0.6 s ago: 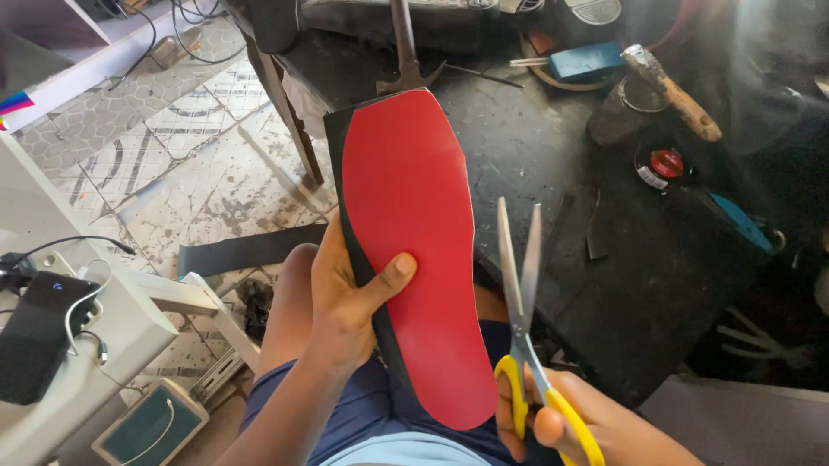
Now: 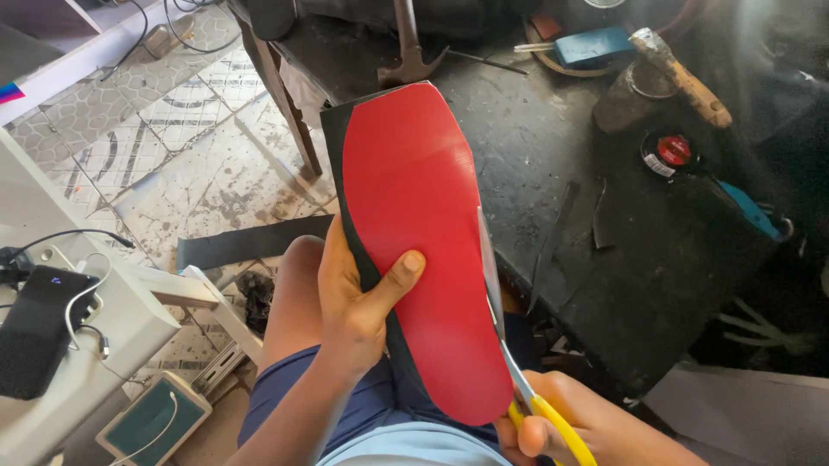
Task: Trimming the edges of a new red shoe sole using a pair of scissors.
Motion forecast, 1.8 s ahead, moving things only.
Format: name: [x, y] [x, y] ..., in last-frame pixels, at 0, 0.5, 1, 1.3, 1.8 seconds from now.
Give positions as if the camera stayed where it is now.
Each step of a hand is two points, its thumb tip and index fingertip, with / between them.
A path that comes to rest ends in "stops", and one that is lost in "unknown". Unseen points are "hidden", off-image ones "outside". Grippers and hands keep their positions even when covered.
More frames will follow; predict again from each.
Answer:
red shoe sole with black backing: [418, 249] [425, 260] [427, 270] [425, 263] [434, 262]
yellow-handled scissors: [504, 349] [502, 333] [494, 334] [501, 320] [629, 296]
left hand: [414, 253]/[393, 201] [417, 257]/[399, 199] [414, 255]/[404, 199] [417, 257]/[403, 201] [319, 225]/[375, 195]
right hand: [543, 409]/[521, 439] [521, 386]/[501, 422] [516, 398]/[479, 411] [516, 398]/[475, 385] [546, 336]/[544, 318]

